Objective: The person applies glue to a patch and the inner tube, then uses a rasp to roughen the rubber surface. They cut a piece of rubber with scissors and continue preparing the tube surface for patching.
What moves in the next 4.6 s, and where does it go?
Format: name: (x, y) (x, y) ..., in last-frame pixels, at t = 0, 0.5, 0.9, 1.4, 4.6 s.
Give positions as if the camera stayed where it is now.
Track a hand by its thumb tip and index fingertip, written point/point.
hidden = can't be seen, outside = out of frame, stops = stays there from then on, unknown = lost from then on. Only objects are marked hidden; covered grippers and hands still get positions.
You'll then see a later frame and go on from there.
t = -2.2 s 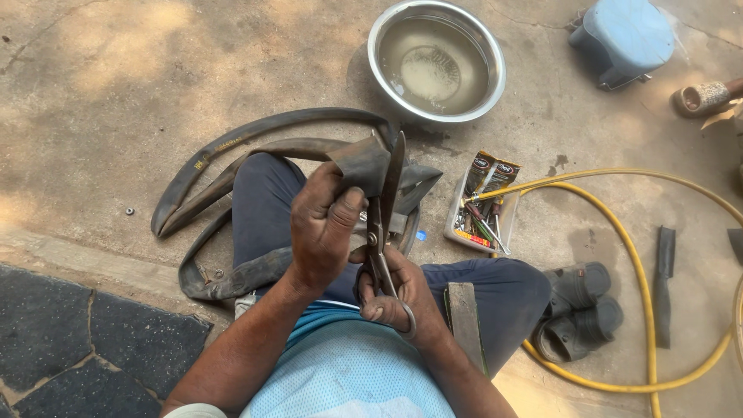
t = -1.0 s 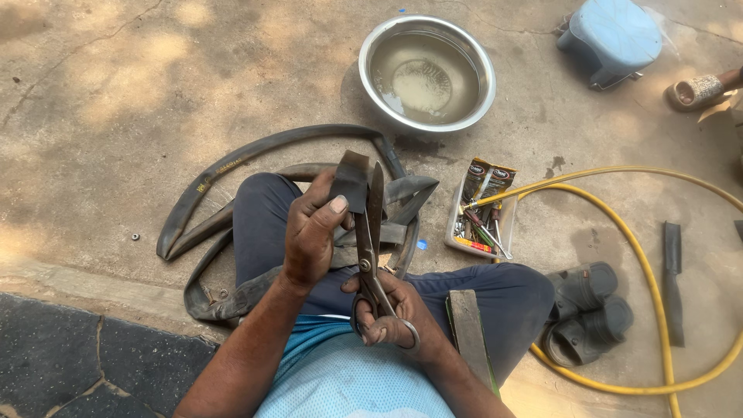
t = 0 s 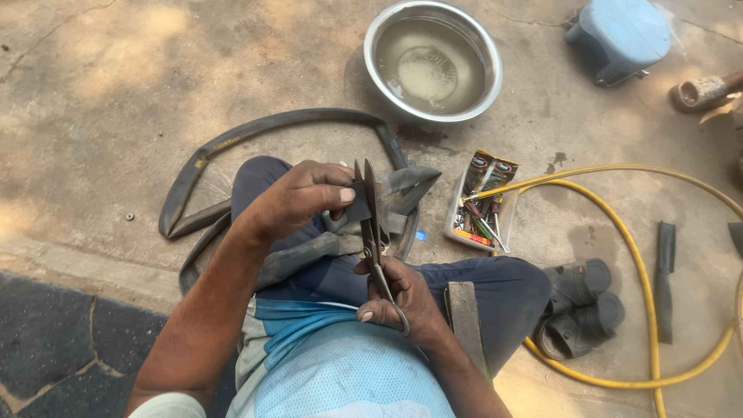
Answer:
large metal scissors: (373, 246) (374, 253) (377, 252) (436, 228) (441, 234)
scrap strip of black tube rubber: (355, 206) (362, 221) (351, 213) (244, 105) hidden
left hand: (342, 197)/(344, 212) (353, 218)/(364, 228) (336, 207)/(348, 214) (310, 104)/(304, 102) (392, 250)/(388, 252)
right hand: (356, 321)/(357, 274) (378, 325)/(355, 276) (372, 317)/(362, 275) (416, 273)/(401, 243) (407, 274)/(426, 239)

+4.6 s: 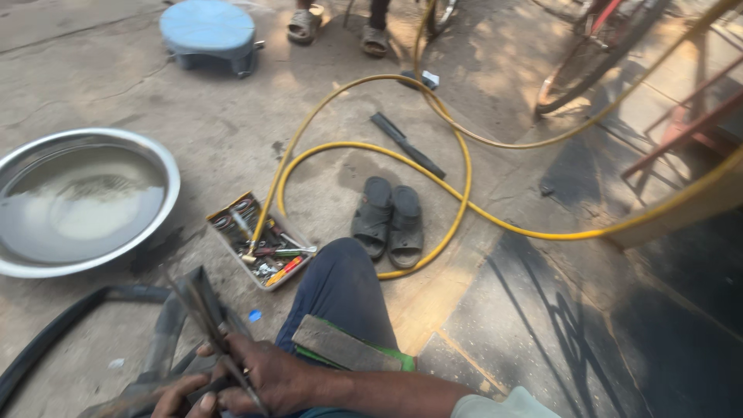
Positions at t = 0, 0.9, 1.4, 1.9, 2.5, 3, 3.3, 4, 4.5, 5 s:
large metal scissors: (218, 345) outside outside hidden hidden outside outside outside hidden outside
small black rubber patch: hidden (176, 354) (145, 376) (180, 349) (167, 359) (181, 375) (181, 385) (165, 363) (159, 347) (171, 357)
left hand: (208, 399)/(211, 402) (167, 366)/(169, 367) (143, 371)/(142, 360) (165, 357)/(171, 340) (167, 363)/(166, 355) (180, 392)/(184, 387) (177, 394)/(186, 389) (164, 367)/(172, 365) (163, 354)/(160, 351) (179, 365)/(180, 366)
right hand: (226, 410)/(216, 360) outside/(202, 378) outside/(218, 371) outside/(213, 379) (240, 405)/(228, 358) outside/(227, 381) outside/(235, 381) (253, 348)/(242, 340) (251, 415)/(228, 369) outside/(218, 387)

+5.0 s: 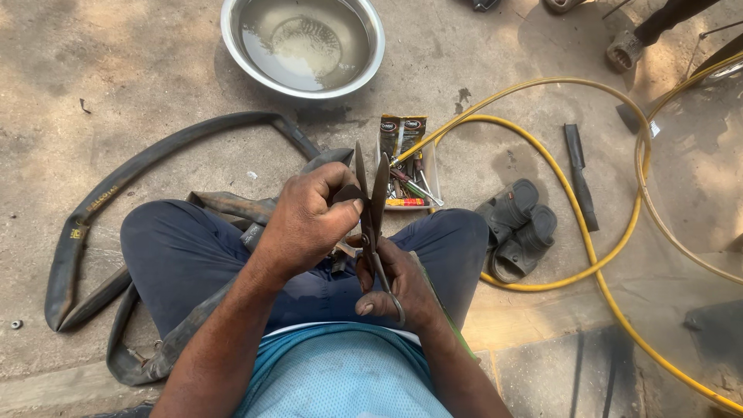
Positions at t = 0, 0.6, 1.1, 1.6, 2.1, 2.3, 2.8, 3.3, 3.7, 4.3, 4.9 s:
large metal scissors: (371, 232) (393, 183) (402, 176) (421, 178) (442, 183) (464, 210) stops
small black rubber patch: (351, 196) (318, 188) (235, 212) (257, 245) (287, 245) (274, 232) (242, 180) (347, 198) (364, 200) (295, 159) (340, 187)
sandpaper rasp block with green end: (428, 291) (428, 291) (428, 291) (428, 291) (428, 291) (428, 291) (420, 295) (467, 276) (390, 323) (469, 277) (445, 288)
left hand: (354, 208)/(351, 208) (325, 195)/(325, 195) (230, 220)/(240, 214) (253, 246)/(262, 236) (278, 242)/(282, 232) (271, 233)/(275, 220) (237, 190)/(248, 178) (327, 198)/(343, 188) (354, 198)/(363, 191) (292, 160)/(296, 155) (335, 201)/(345, 187)
right hand: (360, 314)/(350, 243) (372, 280)/(374, 233) (415, 220)/(437, 201) (409, 209)/(420, 184) (421, 208)/(425, 194) (424, 238)/(434, 220) (391, 312)/(416, 267) (420, 214)/(411, 188) (366, 246)/(334, 231) (442, 207)/(398, 203) (383, 235)/(397, 178)

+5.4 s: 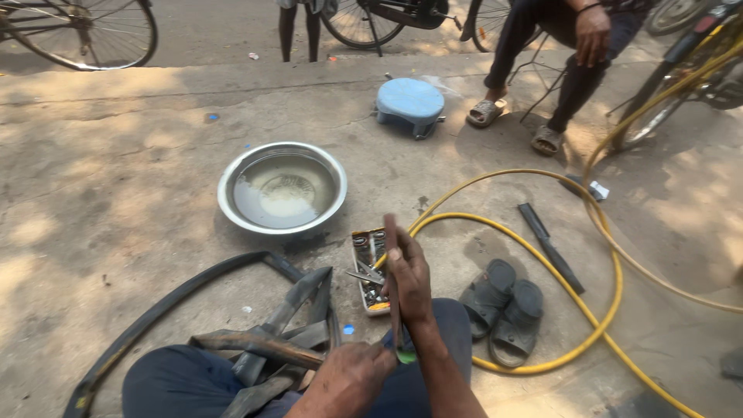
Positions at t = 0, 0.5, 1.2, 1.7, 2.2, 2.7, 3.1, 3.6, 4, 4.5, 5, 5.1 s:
small black rubber patch: hidden hidden (369, 362) (351, 346) (318, 292) (326, 308) (332, 319) (354, 368) hidden hidden hidden hidden
sandpaper rasp block with green end: (396, 287) (399, 318) (383, 307) (404, 336) (358, 339) (365, 342) (461, 310) (382, 333) (388, 315) (333, 334) (365, 316) (378, 284)
left hand: (376, 365)/(382, 362) (344, 353)/(349, 348) (360, 388)/(357, 379) (342, 358)/(341, 352) (309, 306)/(317, 304) (348, 343)/(351, 345) (328, 332)/(336, 330) (342, 355)/(354, 367) (337, 349)/(345, 341) (326, 333)/(330, 325) (339, 363)/(343, 350) (344, 372)/(348, 358)
right hand: (391, 264)/(393, 237) (393, 286)/(394, 255) (374, 287)/(372, 261) (400, 297)/(395, 268) (342, 323)/(345, 277) (355, 297)/(354, 267) (449, 291)/(414, 257) (369, 300)/(366, 270) (379, 283)/(384, 247) (352, 300)/(350, 261) (362, 284)/(367, 252) (378, 266)/(384, 238)

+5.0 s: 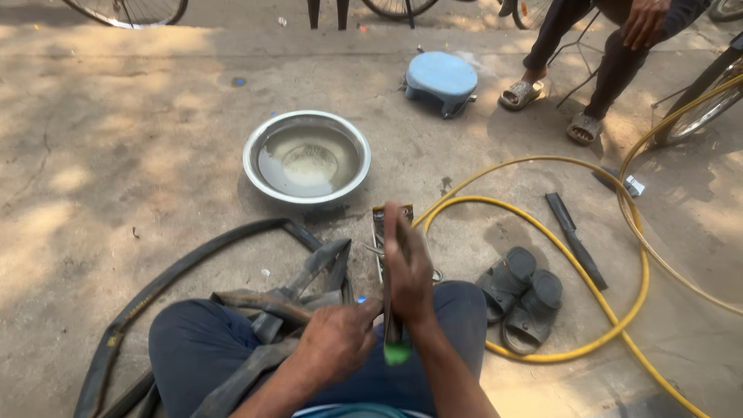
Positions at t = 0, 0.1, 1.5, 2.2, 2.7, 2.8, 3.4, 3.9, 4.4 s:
small black rubber patch: hidden hidden (353, 271) hidden hidden hidden hidden hidden (374, 311)
sandpaper rasp block with green end: (392, 281) (408, 252) (386, 205) (378, 283) (397, 244) (417, 249) (401, 309) (416, 249) (415, 305)
left hand: (363, 323)/(368, 311) (367, 331)/(372, 319) (343, 287)/(350, 270) (355, 307)/(359, 304) (365, 315)/(371, 309) (356, 296)/(360, 289) (373, 308)/(376, 307) (376, 315)/(378, 311) (361, 314)/(362, 313)
right hand: (394, 250)/(401, 218) (411, 234)/(419, 207) (385, 187)/(395, 160) (379, 240)/(379, 215) (396, 212)/(399, 184) (399, 241)/(397, 220) (399, 270)/(398, 245) (426, 236)/(427, 214) (418, 266)/(423, 237)

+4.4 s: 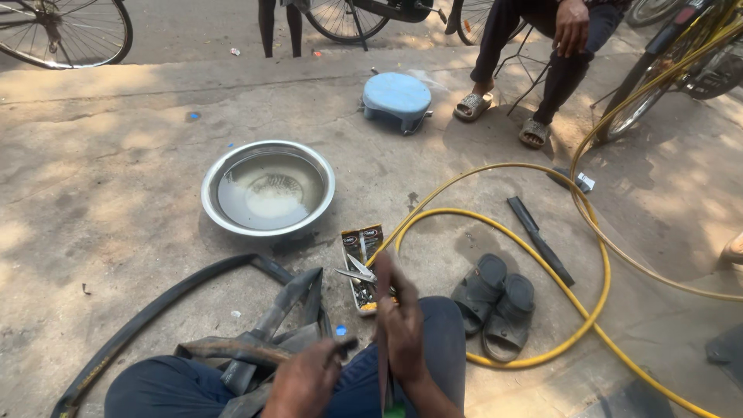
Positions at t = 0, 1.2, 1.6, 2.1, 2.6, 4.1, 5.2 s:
small black rubber patch: (346, 346) (322, 320) (313, 314) (312, 324) (311, 334) (328, 313) hidden
sandpaper rasp block with green end: (384, 334) (366, 349) (360, 355) (395, 311) (366, 341) (353, 342) (356, 280)
left hand: (333, 353)/(334, 351) (320, 340)/(320, 349) (314, 335)/(314, 338) (298, 317)/(307, 327) (315, 356)/(317, 349) (323, 330)/(324, 309) (338, 348)/(346, 341)
right hand: (381, 294)/(382, 263) (364, 306)/(361, 273) (353, 300)/(348, 263) (392, 301)/(381, 277) (348, 300)/(344, 268) (348, 305)/(337, 291) (352, 250)/(360, 224)

